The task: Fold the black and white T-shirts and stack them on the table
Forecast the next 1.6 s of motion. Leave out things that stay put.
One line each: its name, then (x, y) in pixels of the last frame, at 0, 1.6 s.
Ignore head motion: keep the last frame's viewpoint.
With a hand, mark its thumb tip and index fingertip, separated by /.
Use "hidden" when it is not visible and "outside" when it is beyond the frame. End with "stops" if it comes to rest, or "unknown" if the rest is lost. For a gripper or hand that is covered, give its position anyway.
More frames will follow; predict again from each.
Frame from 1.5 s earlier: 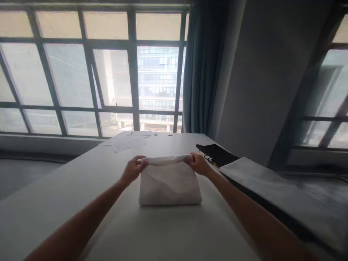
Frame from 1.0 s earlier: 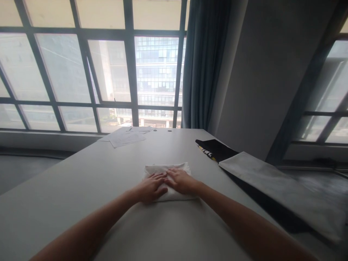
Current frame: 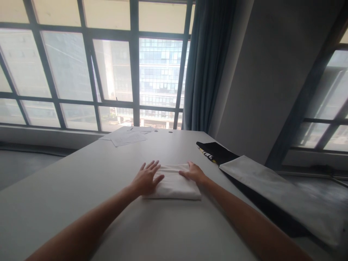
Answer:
left hand: (164, 176)/(163, 166) (168, 190)/(170, 181)

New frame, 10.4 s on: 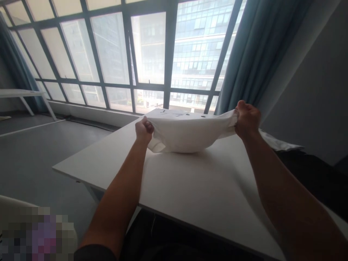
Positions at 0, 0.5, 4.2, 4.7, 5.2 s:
large white T-shirt: (188, 133) (193, 147) hidden (151, 132) (150, 141)
black T-shirt with pink print: (313, 174) (313, 174) (313, 174) (313, 174) outside
right hand: (240, 102)/(234, 108) (288, 111)/(272, 116) (180, 147)/(180, 142) (257, 154)/(260, 150) (286, 165)/(297, 167)

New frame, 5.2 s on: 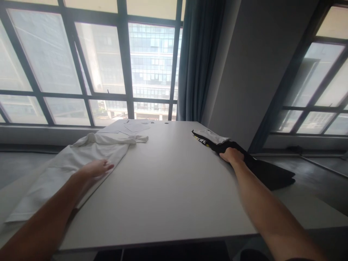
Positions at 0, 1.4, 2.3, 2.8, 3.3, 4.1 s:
black T-shirt with pink print: (261, 170) (190, 164) (162, 190) (161, 163) (152, 163) (142, 171)
left hand: (113, 165)/(106, 165) (161, 171)/(163, 159) (147, 169)/(148, 165) (111, 142)/(112, 138) unknown
right hand: (220, 154)/(226, 154) (192, 147)/(194, 144) (179, 165)/(179, 165) (204, 139)/(206, 142) (206, 140)/(208, 143) (184, 174)/(175, 158)

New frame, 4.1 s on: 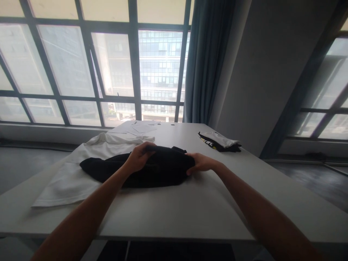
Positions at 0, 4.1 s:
black T-shirt with pink print: (150, 167) (118, 145)
left hand: (153, 150)/(153, 148) (132, 155)/(131, 150)
right hand: (189, 175)/(181, 158) (224, 144)/(224, 146)

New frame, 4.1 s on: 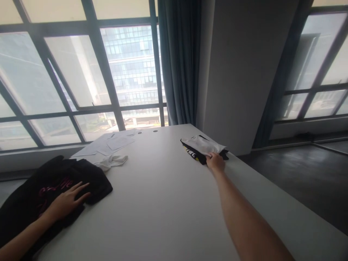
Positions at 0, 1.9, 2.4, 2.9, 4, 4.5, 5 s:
small white T-shirt: (204, 145) (84, 259) outside (62, 247) outside (37, 199) (28, 209)
black T-shirt with pink print: (52, 194) outside stops
left hand: (88, 194)/(90, 185) (59, 206)/(80, 207) (70, 198)/(85, 199) (52, 192)/(47, 205) outside (76, 209)/(78, 194) (95, 204)/(104, 196)
right hand: (207, 155)/(208, 155) (151, 172)/(157, 185) (129, 216)/(136, 204) (157, 158)/(158, 162) (30, 163)/(44, 157) (157, 158)/(160, 151) (209, 158)/(209, 158)

